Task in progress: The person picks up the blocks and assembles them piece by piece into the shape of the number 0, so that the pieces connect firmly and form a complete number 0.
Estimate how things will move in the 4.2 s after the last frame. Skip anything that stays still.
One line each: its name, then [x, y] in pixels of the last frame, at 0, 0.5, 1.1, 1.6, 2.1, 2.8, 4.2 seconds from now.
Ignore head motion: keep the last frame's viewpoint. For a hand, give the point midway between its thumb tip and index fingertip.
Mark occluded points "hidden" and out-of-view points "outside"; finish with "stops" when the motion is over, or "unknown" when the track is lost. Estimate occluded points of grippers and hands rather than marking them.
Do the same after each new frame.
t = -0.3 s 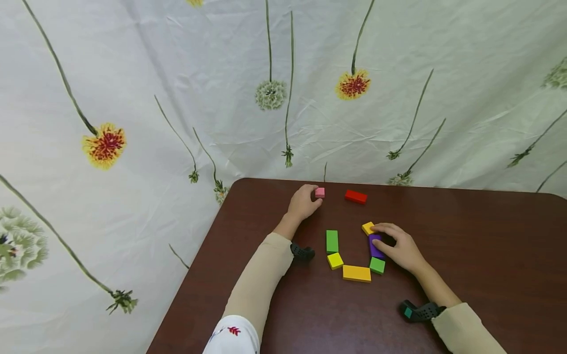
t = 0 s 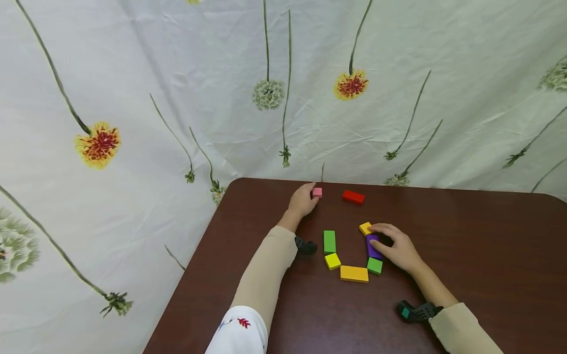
small pink cube block: [317, 193] [319, 194] [329, 210] [334, 222] stops
left hand: [305, 190] [306, 192] [317, 208] [322, 221] [320, 223] [322, 228] [321, 232]

